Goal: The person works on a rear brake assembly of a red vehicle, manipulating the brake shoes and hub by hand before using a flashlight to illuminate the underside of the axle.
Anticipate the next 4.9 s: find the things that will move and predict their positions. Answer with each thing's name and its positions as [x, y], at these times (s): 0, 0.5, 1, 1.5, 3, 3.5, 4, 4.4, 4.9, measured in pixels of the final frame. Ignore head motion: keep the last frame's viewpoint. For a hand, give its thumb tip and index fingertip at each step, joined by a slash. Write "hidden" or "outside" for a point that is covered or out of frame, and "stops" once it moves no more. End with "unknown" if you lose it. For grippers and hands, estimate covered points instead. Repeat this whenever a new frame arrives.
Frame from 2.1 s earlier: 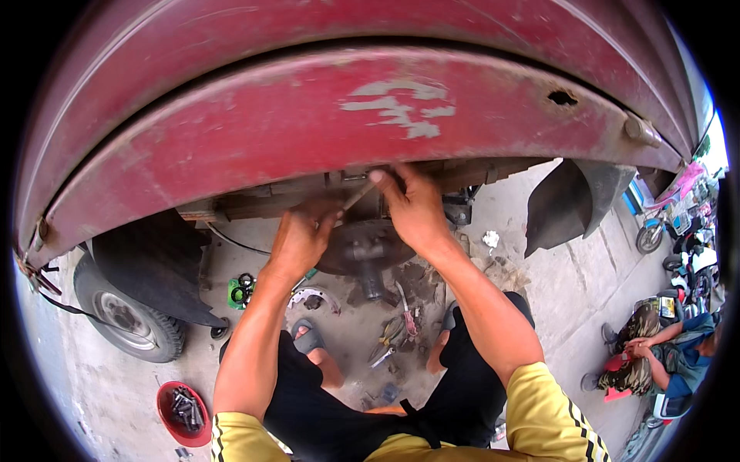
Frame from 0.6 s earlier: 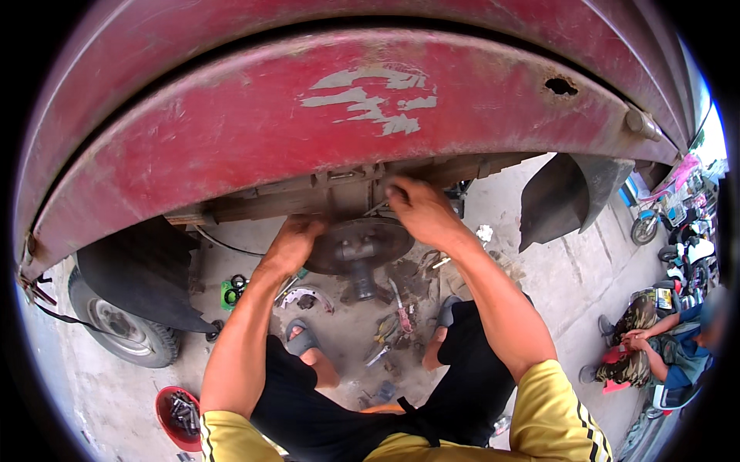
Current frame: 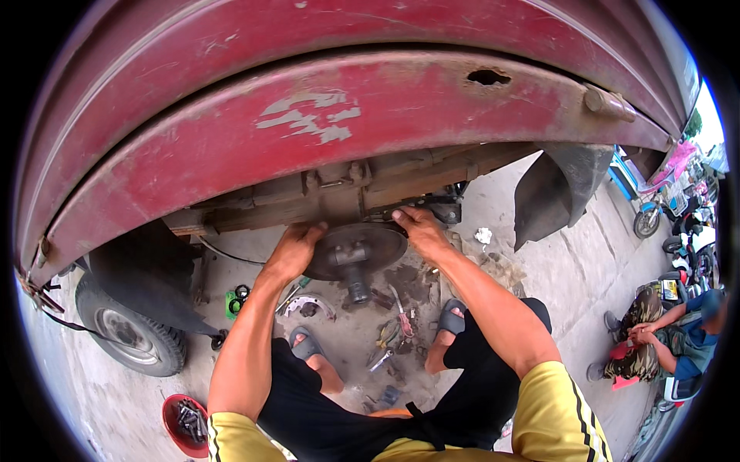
metal wrench: [380, 215] [356, 213] hidden hidden [376, 215] [373, 213] [348, 211] [336, 214] [322, 219]
left hand: [323, 228]/[322, 236] [321, 227]/[326, 232] [317, 233]/[325, 229] [316, 227]/[317, 224] [317, 234]/[326, 230] [315, 231]/[320, 234] [316, 227]/[328, 226] [317, 228]/[316, 220] [314, 229]/[311, 218]
right hand: [393, 213]/[389, 213] [379, 188]/[382, 187] [312, 202]/[314, 190] [297, 208]/[298, 196] [393, 196]/[387, 199] [396, 191]/[395, 192] [373, 182]/[379, 179] [302, 224]/[295, 205] [287, 227]/[284, 213]

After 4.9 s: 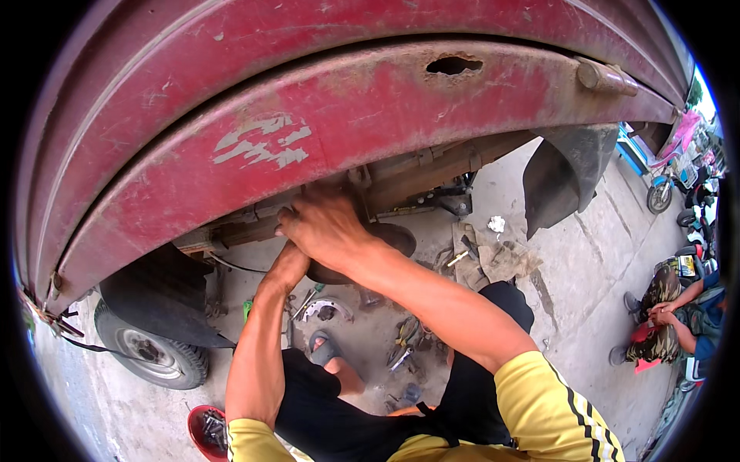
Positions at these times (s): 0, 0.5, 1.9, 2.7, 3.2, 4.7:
metal wrench: [328, 224] [315, 229] hidden [399, 292] hidden hidden
left hand: [322, 233]/[320, 222] [323, 243]/[327, 241] [329, 230]/[334, 235] [330, 236]/[335, 235] [336, 239]/[341, 236] [340, 239]/[342, 238]
right hand: [294, 234]/[290, 220] [337, 205]/[343, 194] [385, 194]/[391, 197] [418, 279]/[418, 280] [387, 297]/[396, 298] [351, 265]/[353, 269]

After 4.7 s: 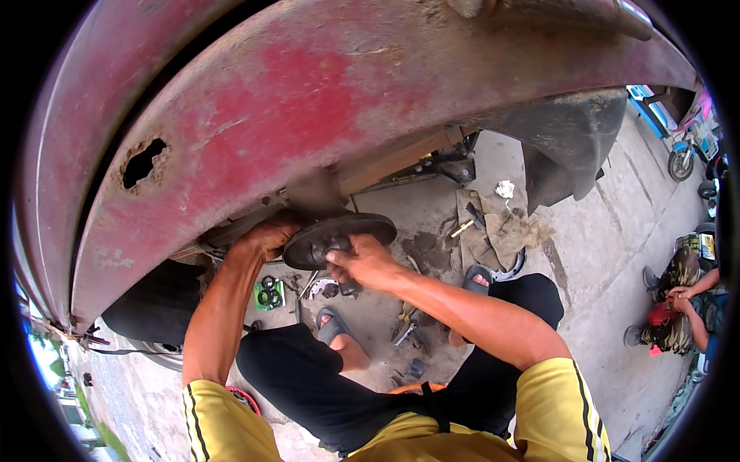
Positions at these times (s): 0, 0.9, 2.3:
left hand: [318, 229]/[322, 226] [316, 235]/[323, 232] [230, 212]/[235, 200]
right hand: [329, 255]/[333, 257] [326, 255]/[328, 257] [400, 215]/[394, 213]

